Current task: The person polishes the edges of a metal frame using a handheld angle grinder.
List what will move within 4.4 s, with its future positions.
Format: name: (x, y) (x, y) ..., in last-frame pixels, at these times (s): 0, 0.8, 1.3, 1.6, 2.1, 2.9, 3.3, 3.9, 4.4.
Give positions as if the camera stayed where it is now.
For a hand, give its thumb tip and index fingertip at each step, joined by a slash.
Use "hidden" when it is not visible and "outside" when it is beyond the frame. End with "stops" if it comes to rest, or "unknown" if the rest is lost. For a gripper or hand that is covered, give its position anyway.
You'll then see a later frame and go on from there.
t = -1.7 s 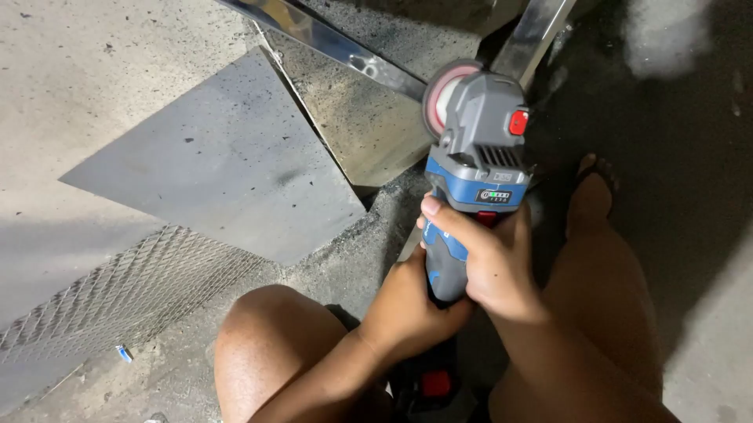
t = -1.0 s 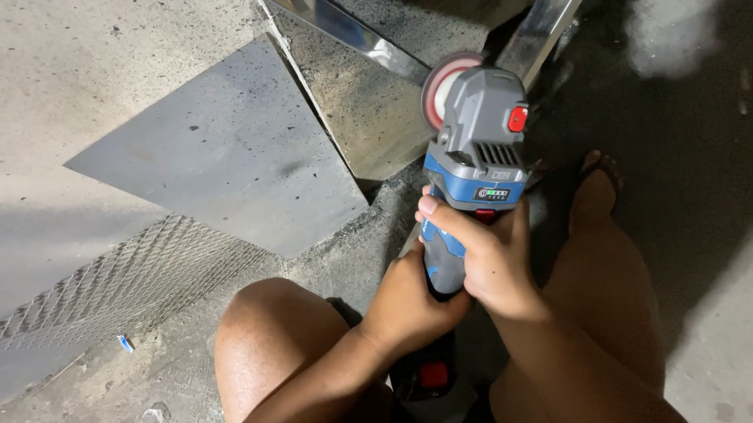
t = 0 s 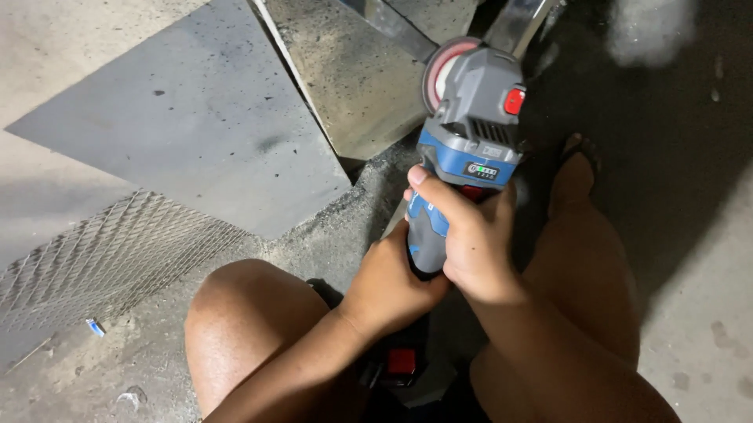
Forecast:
blue and gray angle grinder: (465, 162) (454, 166) (448, 165) (452, 168) (460, 168) (443, 159) (444, 162) (436, 166) (445, 162)
left hand: (450, 274)/(425, 239) (457, 266)/(432, 242) (456, 263)/(425, 242) (456, 268)/(428, 240) (450, 270)/(430, 241) (452, 256)/(419, 226) (437, 269)/(412, 224) (446, 266)/(423, 224) (447, 269)/(420, 215)
right hand: (416, 172)/(435, 167) (391, 184)/(417, 161) (379, 183)/(406, 161) (392, 186)/(414, 167) (404, 176)/(427, 163) (368, 178)/(401, 147) (397, 187)/(412, 143) (386, 192)/(394, 156) (397, 189)/(416, 140)

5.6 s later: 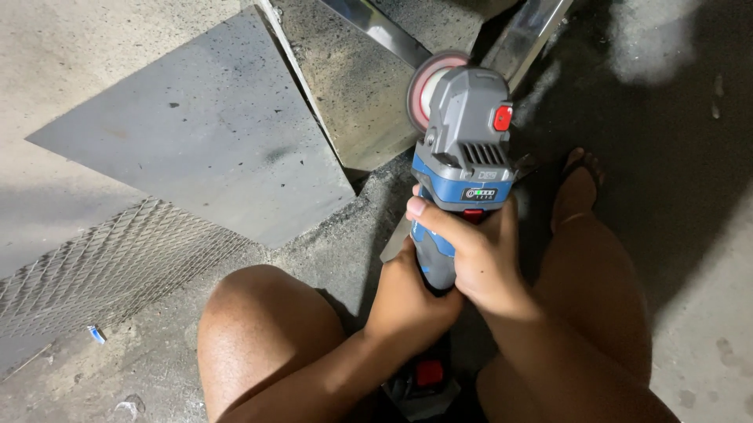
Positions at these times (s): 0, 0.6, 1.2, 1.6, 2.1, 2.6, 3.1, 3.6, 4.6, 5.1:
blue and gray angle grinder: (461, 186) (466, 174) (469, 172) (473, 175) (471, 175) (471, 181) (462, 182) (470, 184) (458, 177) (462, 171)
left hand: (454, 286)/(437, 246) (462, 274)/(441, 228) (471, 264)/(431, 231) (461, 272)/(428, 233) (459, 274)/(427, 232) (455, 279)/(425, 237) (455, 278)/(416, 234) (454, 279)/(424, 240) (462, 266)/(421, 228) (464, 264)/(426, 230)
right hand: (422, 210)/(427, 181) (425, 200)/(433, 165) (410, 191)/(433, 170) (418, 187)/(433, 177) (417, 187)/(436, 173) (419, 188)/(437, 180) (403, 194)/(427, 178) (421, 191)/(436, 185) (397, 193)/(420, 181) (401, 184)/(426, 173)

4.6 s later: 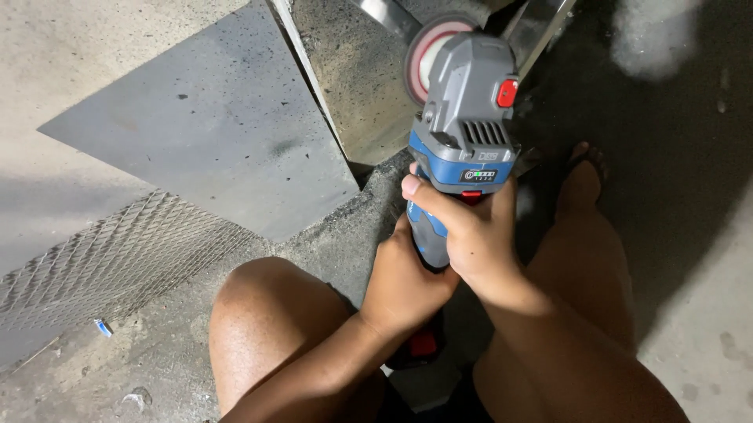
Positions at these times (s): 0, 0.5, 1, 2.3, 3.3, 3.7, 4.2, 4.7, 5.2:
blue and gray angle grinder: (460, 168) (464, 162) (447, 164) (500, 187) (482, 183) stops
left hand: (464, 259)/(424, 221) (467, 257)/(428, 223) (461, 247)/(426, 219) (475, 275)/(441, 245) (472, 278)/(439, 241) (477, 269)/(438, 233) (473, 273)/(438, 240) (470, 267)/(434, 232) (472, 268)/(438, 240)
right hand: (397, 184)/(421, 172) (401, 175)/(426, 164) (377, 178)/(399, 156) (453, 186)/(478, 181) (434, 185)/(461, 174) (415, 192)/(447, 172) (438, 183)/(457, 180) (417, 191)/(441, 175) (434, 188)/(454, 181)

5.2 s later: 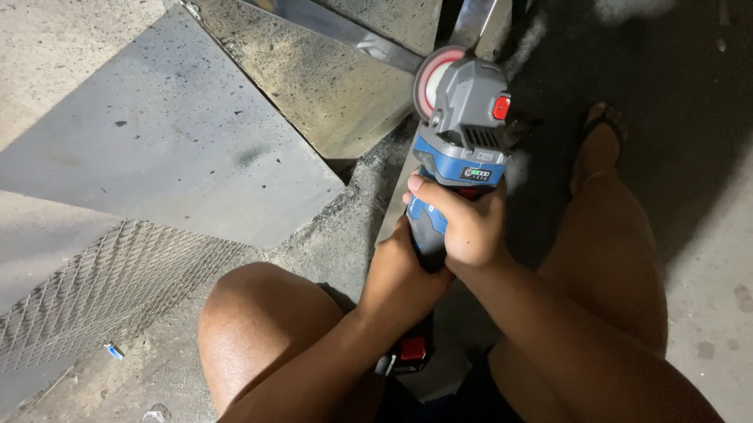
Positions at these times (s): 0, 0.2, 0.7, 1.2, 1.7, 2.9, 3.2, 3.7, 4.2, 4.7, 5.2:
left hand: (461, 256)/(425, 229) (464, 258)/(427, 232) (457, 263)/(421, 234) (459, 263)/(424, 231) (454, 257)/(415, 225) (451, 255)/(416, 221) (458, 253)/(416, 219) (450, 262)/(412, 227) (456, 251)/(410, 214) (449, 262)/(412, 223) (453, 255)/(417, 217)
right hand: (407, 178)/(430, 167) (412, 176)/(434, 170) (404, 181)/(423, 169) (413, 174)/(431, 171) (389, 185)/(410, 169) (400, 170)/(420, 161) (388, 186)/(410, 162) (411, 166)/(430, 164) (382, 182)/(402, 159) (417, 160)/(428, 168) (422, 154)/(442, 156)

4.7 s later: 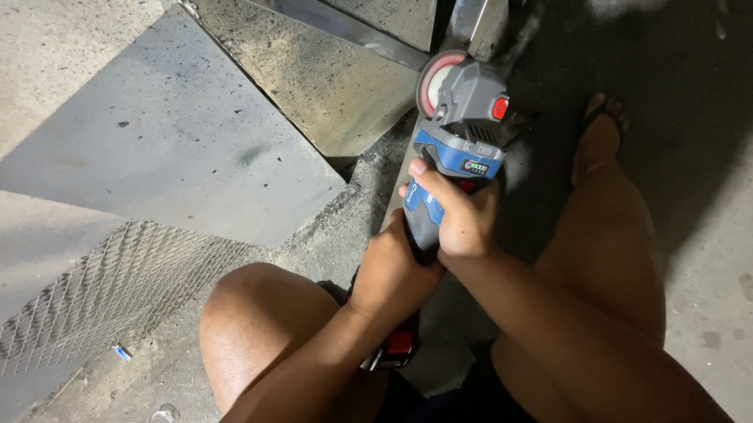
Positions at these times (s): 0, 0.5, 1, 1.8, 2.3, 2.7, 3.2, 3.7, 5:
blue and gray angle grinder: (455, 159) (463, 154) (462, 151) (465, 157) (464, 158) (458, 160) (460, 159) (459, 155) (472, 155)
left hand: (447, 258)/(411, 220) (451, 250)/(415, 213) (458, 250)/(420, 213) (452, 250)/(418, 218) (449, 249)/(416, 217) (450, 252)/(414, 218) (452, 253)/(416, 217) (454, 250)/(418, 215) (459, 249)/(428, 212)
right hand: (413, 156)/(424, 163) (418, 149)/(437, 151) (413, 149)/(435, 149) (425, 155)/(444, 160) (423, 159)/(440, 161) (417, 163)/(430, 165) (416, 163)/(432, 164) (418, 156)/(438, 155) (437, 156)/(455, 155)

